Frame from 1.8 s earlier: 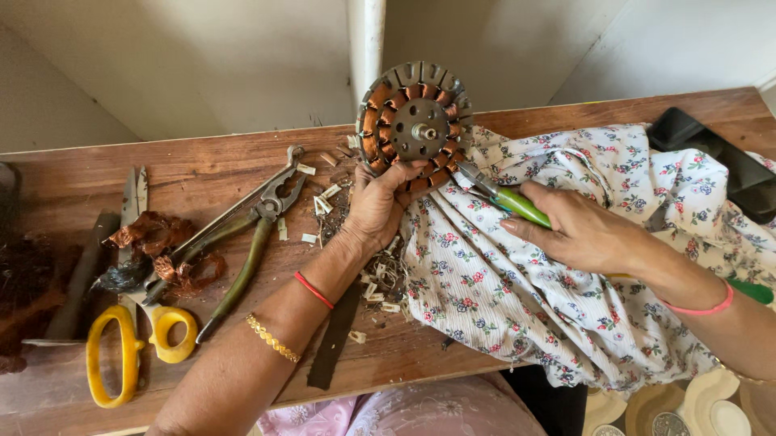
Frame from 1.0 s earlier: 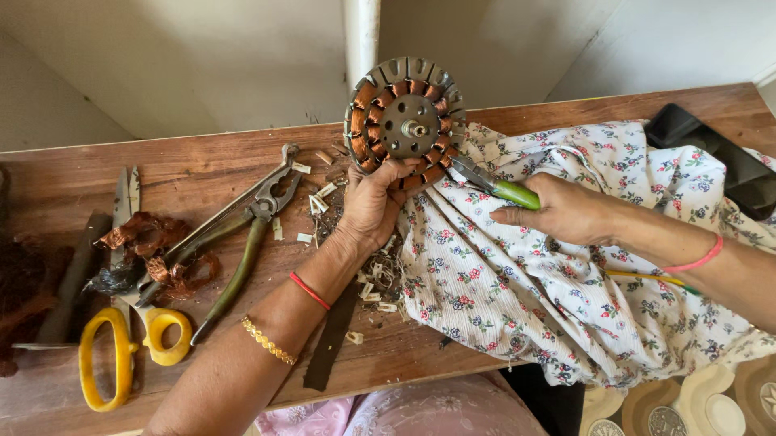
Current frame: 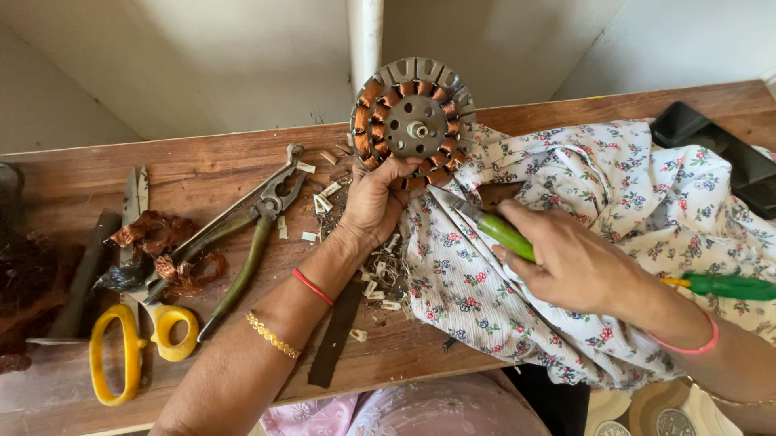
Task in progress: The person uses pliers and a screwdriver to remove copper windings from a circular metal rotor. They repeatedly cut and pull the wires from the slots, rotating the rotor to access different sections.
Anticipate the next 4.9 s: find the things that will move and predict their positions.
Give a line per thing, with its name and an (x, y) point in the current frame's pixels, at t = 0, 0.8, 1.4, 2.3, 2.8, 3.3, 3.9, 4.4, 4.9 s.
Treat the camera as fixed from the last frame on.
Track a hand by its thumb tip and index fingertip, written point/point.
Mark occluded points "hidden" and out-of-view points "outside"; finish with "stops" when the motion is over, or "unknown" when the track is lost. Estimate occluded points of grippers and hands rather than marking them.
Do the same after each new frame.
circular metal rotor with copper windings: (413, 125) (409, 124) (412, 125) (428, 132) (418, 129) stops
green-handled cutting pliers: (489, 223) (528, 177) (522, 179) (494, 171) (527, 215) (526, 206) (517, 220) (519, 215) (512, 215)
left hand: (409, 162)/(407, 142) (400, 159)/(418, 151) (401, 158)/(421, 148) (420, 170)/(430, 158) (408, 162)/(428, 155) (407, 164)/(429, 155) (409, 165)/(426, 159) (409, 171)/(418, 167) (414, 167)/(420, 160)
right hand: (497, 255)/(508, 235) (546, 189)/(555, 180) (547, 185)/(558, 180) (522, 196)/(522, 179) (555, 266)/(533, 230) (558, 264)/(529, 239) (563, 260)/(521, 246) (567, 247)/(526, 247) (538, 258)/(534, 242)

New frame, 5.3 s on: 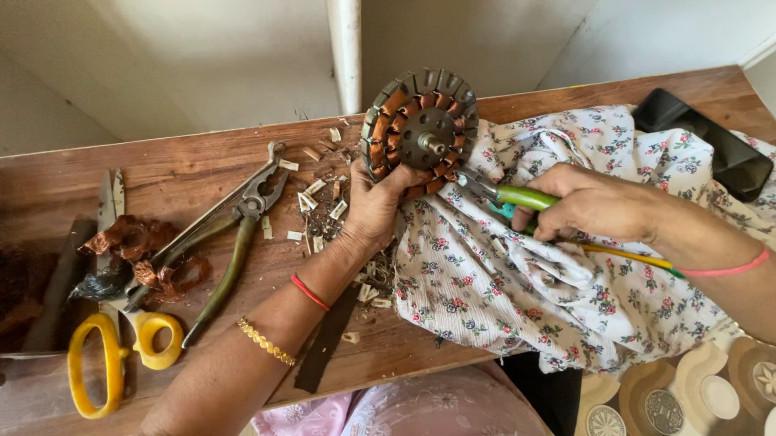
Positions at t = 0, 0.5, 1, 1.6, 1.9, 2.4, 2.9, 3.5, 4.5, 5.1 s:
circular metal rotor with copper windings: (422, 131) (426, 132) (422, 131) (417, 129) (416, 128) (413, 132) (401, 118) (394, 121) (406, 123) (403, 125)
green-handled cutting pliers: (504, 199) (503, 197) (503, 193) (501, 188) (501, 188) (508, 184) (539, 148) (612, 138) (525, 131) (540, 208)
left hand: (418, 169)/(424, 156) (425, 170)/(427, 157) (425, 170)/(425, 157) (420, 167)/(421, 155) (420, 168)/(417, 155) (408, 169)/(413, 142) (390, 159)/(403, 151) (376, 147)/(388, 138) (389, 151)/(406, 135) (387, 150)/(403, 137)
right hand: (531, 238)/(522, 234) (528, 235)/(527, 231) (513, 224)/(513, 202) (500, 221)/(537, 220) (501, 218)/(531, 213) (526, 201)/(515, 199) (552, 191)/(538, 141) (592, 143)/(608, 124) (514, 156)/(513, 156) (526, 221)/(528, 201)

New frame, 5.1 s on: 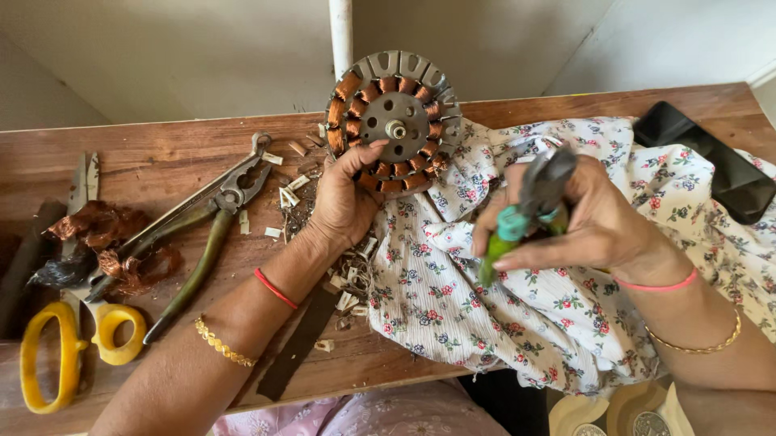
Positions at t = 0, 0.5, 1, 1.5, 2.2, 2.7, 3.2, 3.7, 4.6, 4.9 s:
green-handled cutting pliers: (529, 218) (520, 120) (577, 59) (518, 230) (488, 219) (414, 241) stops
yellow screwdriver with green handle: (643, 283) (643, 283) (643, 283) (643, 283) (643, 283) (643, 283) (624, 281) (727, 214) (610, 247) (611, 249)
left hand: (374, 148)/(393, 135) (379, 151)/(395, 143) (375, 148)/(395, 137) (374, 151)/(394, 142) (348, 127)/(391, 116) (352, 129)/(390, 115) (354, 129)/(393, 118) (347, 126)/(392, 113) stops
right hand: (513, 231)/(516, 210) (513, 142)/(527, 129) (558, 119)/(563, 106) (542, 281)/(516, 260) (517, 267)/(522, 245) (516, 261)/(520, 243) (608, 287)/(614, 251) (651, 283)/(657, 258) (648, 263)/(650, 249) (648, 266)/(647, 254)

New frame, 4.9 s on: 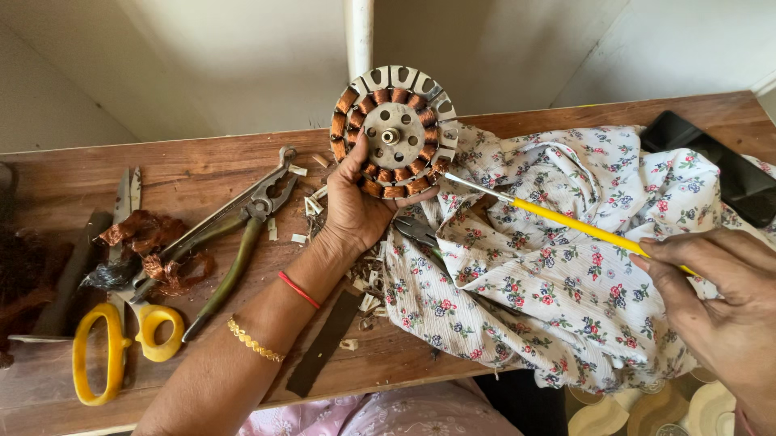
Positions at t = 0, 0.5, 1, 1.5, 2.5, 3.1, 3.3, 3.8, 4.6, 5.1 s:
yellow screwdriver with green handle: (616, 241) (612, 239) (610, 238) (585, 252) (608, 235) (606, 236) (605, 234) (604, 234) (597, 210) (578, 211)
left hand: (359, 134)/(401, 126) (360, 133)/(402, 125) (379, 141)/(405, 131) (357, 132)/(389, 124) (351, 130)/(393, 121) (356, 131)/(398, 124) (357, 133)/(398, 123) (387, 147)/(405, 138) (397, 159)/(403, 145) (399, 162)/(407, 151)
right hand: (654, 257)/(652, 244) (647, 253)/(646, 238) (654, 263)/(643, 244) (588, 256)/(586, 251) (631, 247)/(625, 230) (630, 247)/(623, 227) (635, 247)/(626, 229) (622, 244)/(627, 245) (624, 218)/(617, 214) (590, 219)/(588, 214)

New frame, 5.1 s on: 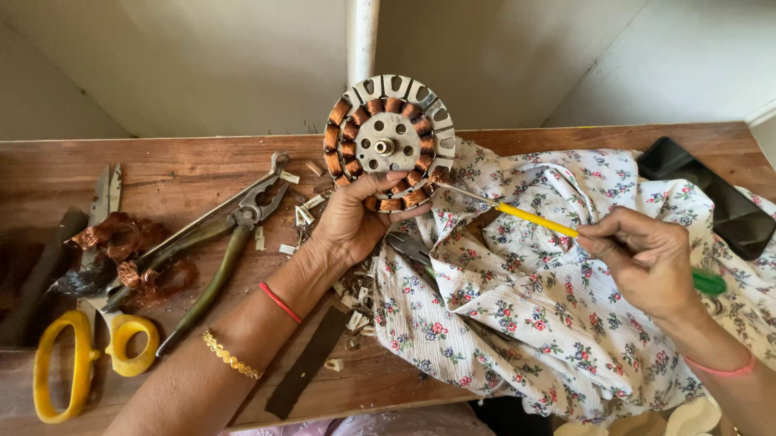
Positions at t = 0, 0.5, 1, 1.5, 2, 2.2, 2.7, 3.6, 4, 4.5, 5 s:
circular metal rotor with copper windings: (389, 143) (382, 139) (383, 138) (383, 137) (382, 141) (385, 141) (377, 136) (381, 140) (382, 138) (371, 135) (366, 133)
green-handled cutting pliers: (417, 253) (417, 253) (417, 253) (417, 253) (417, 253) (417, 253) (417, 253) (417, 253) (445, 284) (484, 270) (478, 224)
yellow screwdriver with green handle: (574, 234) (583, 231) (610, 246) (593, 251) (574, 228) (568, 229) (610, 228) (465, 190) stops
left hand: (394, 175)/(403, 164) (386, 169)/(400, 165) (386, 168)/(401, 165) (389, 168)/(400, 156) (384, 169)/(403, 164) (386, 174)/(402, 167) (375, 162)/(391, 151) (376, 165)/(396, 158) (377, 162)/(399, 154) (369, 157)/(386, 142) (355, 150)/(379, 139)
right hand: (585, 242)/(584, 237) (598, 241)/(592, 232) (632, 257)/(621, 242) (622, 266)/(613, 258) (583, 234)/(579, 230) (576, 236)/(575, 231) (620, 230)/(619, 227) (469, 267)/(469, 243) (463, 319)/(459, 276) (528, 305)/(503, 278) (516, 252)/(479, 229)

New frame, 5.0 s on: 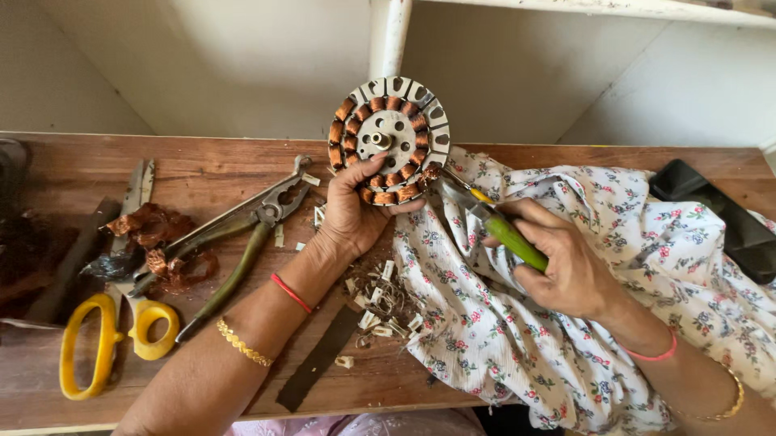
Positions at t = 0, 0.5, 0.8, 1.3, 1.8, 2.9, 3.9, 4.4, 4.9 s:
left hand: (377, 156)/(400, 147) (381, 156)/(404, 149) (381, 157)/(403, 148) (385, 158)/(406, 152) (392, 166)/(404, 152) (394, 169)/(406, 155) (397, 174)/(405, 165) stops
right hand: (529, 260)/(492, 236) (521, 275)/(489, 234) (526, 269)/(497, 236) (526, 275)/(498, 241) (525, 271)/(491, 238) (489, 248)/(509, 235) (468, 262)/(511, 251) (494, 270)/(489, 263) (520, 278)/(501, 247)

